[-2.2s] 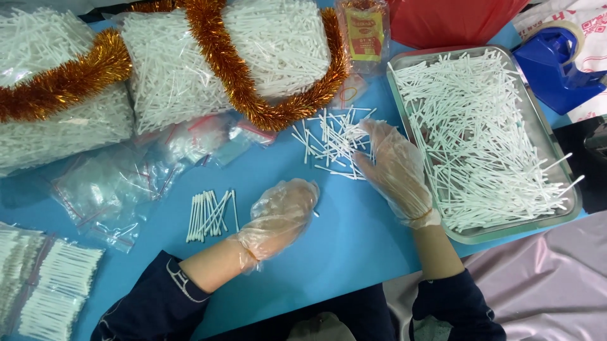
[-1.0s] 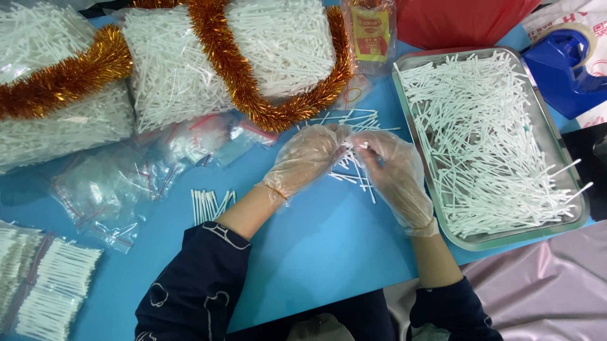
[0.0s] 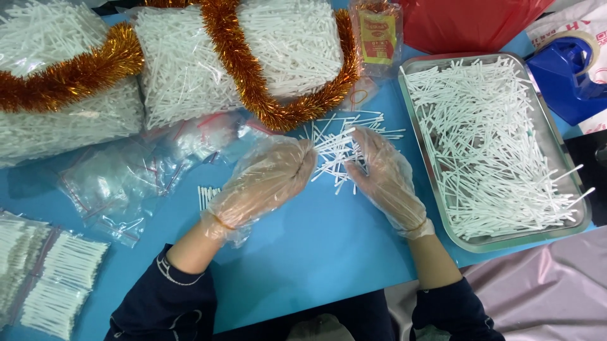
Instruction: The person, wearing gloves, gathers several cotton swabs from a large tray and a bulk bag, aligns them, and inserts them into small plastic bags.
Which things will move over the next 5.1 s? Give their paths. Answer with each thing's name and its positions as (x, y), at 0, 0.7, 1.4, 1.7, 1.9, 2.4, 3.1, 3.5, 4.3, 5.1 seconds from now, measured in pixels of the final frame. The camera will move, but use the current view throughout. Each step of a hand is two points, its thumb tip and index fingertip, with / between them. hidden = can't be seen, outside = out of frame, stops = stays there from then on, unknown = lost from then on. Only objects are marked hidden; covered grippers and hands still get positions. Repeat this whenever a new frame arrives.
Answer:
small handful of cotton swabs: (327, 145) (341, 166) (337, 167) (331, 164) (322, 162) (315, 162) (317, 171) (318, 166) hidden (272, 222)
left hand: (307, 169)/(307, 167) (342, 185)/(342, 186) (341, 177)/(348, 196) (334, 175)/(336, 183) (326, 170)/(335, 186) (316, 165)/(320, 173) (316, 165)/(330, 175) (320, 170)/(334, 179) (312, 199)/(326, 206) (260, 231)/(253, 205)
right hand: (347, 163)/(350, 134) (333, 171)/(337, 153) (344, 173)/(347, 137) (342, 170)/(343, 160) (352, 161)/(358, 154) (320, 199)/(320, 190) (349, 207)/(348, 199) (353, 185)/(357, 179) (338, 207)/(340, 177) (266, 219)/(258, 212)

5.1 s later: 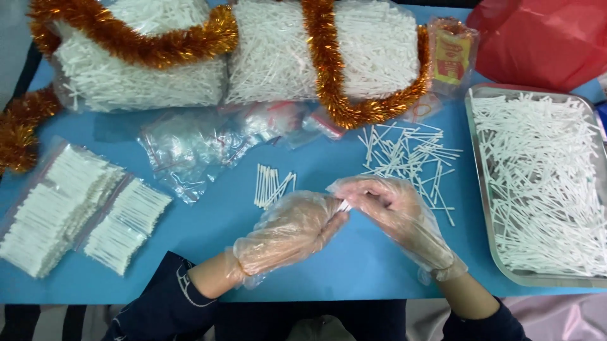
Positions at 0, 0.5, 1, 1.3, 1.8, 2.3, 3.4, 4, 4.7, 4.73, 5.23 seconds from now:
bundle of aligned cotton swabs: (271, 187) (271, 187) (271, 187) (271, 187) (271, 187) (271, 187) (271, 187) (271, 187) (271, 187) (271, 187) (272, 201)
small clear zip bag: (186, 180) (186, 180) (186, 180) (186, 180) (186, 180) (178, 184) (236, 169) (245, 177) (226, 173) (221, 173) (217, 176)
left hand: (325, 213)/(320, 189) (238, 201)/(238, 176) (236, 196)/(240, 184) (232, 199)/(236, 179) (183, 199)/(179, 183) (131, 216)/(132, 206) (263, 189)/(230, 129) (272, 203)/(249, 147) (238, 180)/(220, 144) (236, 180)/(218, 144) (237, 194)/(221, 137)
right hand: (344, 201)/(337, 192) (270, 177)/(255, 177) (264, 172)/(256, 159) (280, 200)/(268, 169) (213, 190)/(211, 174) (164, 211)/(184, 192) (239, 172)/(235, 179) (248, 178)/(245, 173) (277, 179)/(247, 166) (281, 185)/(250, 169) (299, 186)/(290, 191)

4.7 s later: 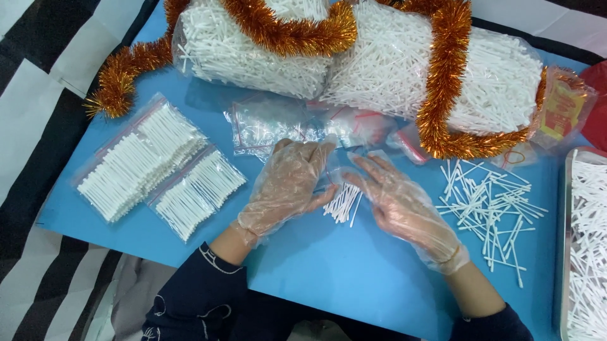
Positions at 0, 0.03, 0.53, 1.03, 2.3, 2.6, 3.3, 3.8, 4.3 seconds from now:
bundle of aligned cotton swabs: (343, 203) (343, 203) (344, 209) hidden (357, 222) (354, 219) (345, 211) (371, 182) (368, 185)
small clear zip bag: (322, 174) (320, 174) (313, 175) (308, 175) (308, 175) (308, 175) (308, 175) (314, 174) (328, 178)
left hand: (339, 187)/(332, 146) (337, 187)/(329, 146) (329, 199)/(332, 139) (355, 238)/(351, 216) (363, 228)/(373, 210) (373, 221)/(375, 200) (356, 223)/(344, 213) (337, 198)/(318, 147) (342, 204)/(329, 158)
right hand: (371, 195)/(347, 173) (370, 201)/(344, 176) (382, 204)/(370, 207) (375, 224)/(371, 226) (358, 238)/(354, 195) (337, 236)/(328, 209) (359, 215)/(346, 199) (375, 193)/(383, 190) (374, 198)/(378, 190)

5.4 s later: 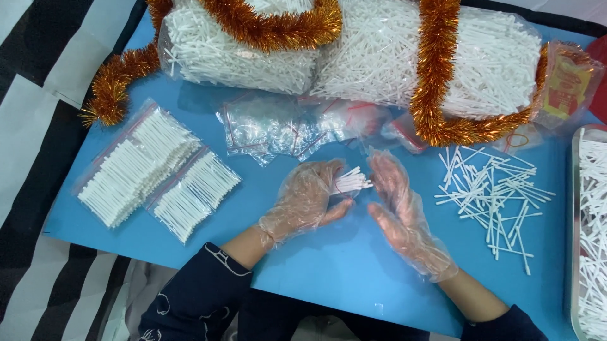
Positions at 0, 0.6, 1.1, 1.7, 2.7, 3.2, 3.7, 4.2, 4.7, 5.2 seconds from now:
bundle of aligned cotton swabs: (349, 183) (353, 189) (357, 194) (356, 190) (356, 194) (357, 194) (357, 196) (362, 206) (364, 205) (360, 210)
small clear zip bag: (330, 185) (342, 193) (356, 192) (356, 189) (356, 193) (357, 192) (357, 194) (362, 203) (364, 202) (360, 207)
left hand: (353, 206)/(342, 170) (359, 211)/(344, 176) (371, 209)/(364, 199) (363, 193)/(352, 207) (364, 197)/(361, 193) (357, 182)/(356, 191) (356, 185)/(353, 193) (365, 200)/(359, 210) (365, 200)/(365, 208) (361, 186)/(364, 193)
right hand: (363, 205)/(378, 154) (346, 211)/(348, 192) (373, 182)/(371, 176) (367, 186)/(370, 185) (358, 195)/(365, 170) (357, 194)/(359, 171) (362, 190)/(361, 181) (372, 184)/(368, 189) (379, 188)/(376, 189) (380, 192)/(373, 191)

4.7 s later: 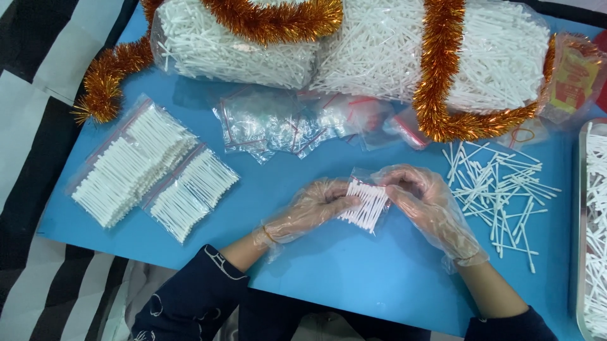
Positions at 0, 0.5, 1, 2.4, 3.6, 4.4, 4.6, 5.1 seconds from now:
bundle of aligned cotton swabs: (364, 205) (361, 210) (356, 203) (351, 213) (353, 224) (342, 215) (318, 228) (216, 221)
small clear zip bag: (364, 202) (361, 207) (356, 200) (351, 210) (353, 220) (343, 210) (318, 223) (214, 216)
left hand: (365, 200)/(365, 207) (362, 185)/(364, 192) (370, 198)/(359, 202) (372, 213)/(370, 206) (360, 194)/(364, 199) (354, 210)/(345, 215) (340, 218)/(330, 223) (210, 217)/(213, 216)
right hand: (380, 187)/(377, 187) (381, 190)/(373, 190) (373, 191)/(368, 188) (371, 202)/(369, 201) (362, 199)/(369, 187) (343, 215)/(343, 219) (320, 227)/(324, 234) (224, 209)/(238, 215)

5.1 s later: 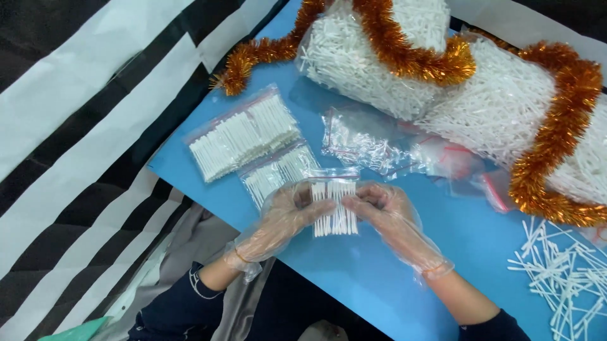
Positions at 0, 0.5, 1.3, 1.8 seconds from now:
bundle of aligned cotton swabs: (334, 207) (288, 161) (283, 169) (297, 179)
small clear zip bag: (334, 203) (287, 159) (281, 165) (296, 176)
left hand: (344, 202)/(333, 202) (278, 165)/(266, 148) (292, 187)/(281, 167) (337, 241)/(336, 215)
right hand: (342, 199)/(350, 209) (298, 157)/(299, 147) (297, 167)/(298, 149) (340, 234)/(329, 206)

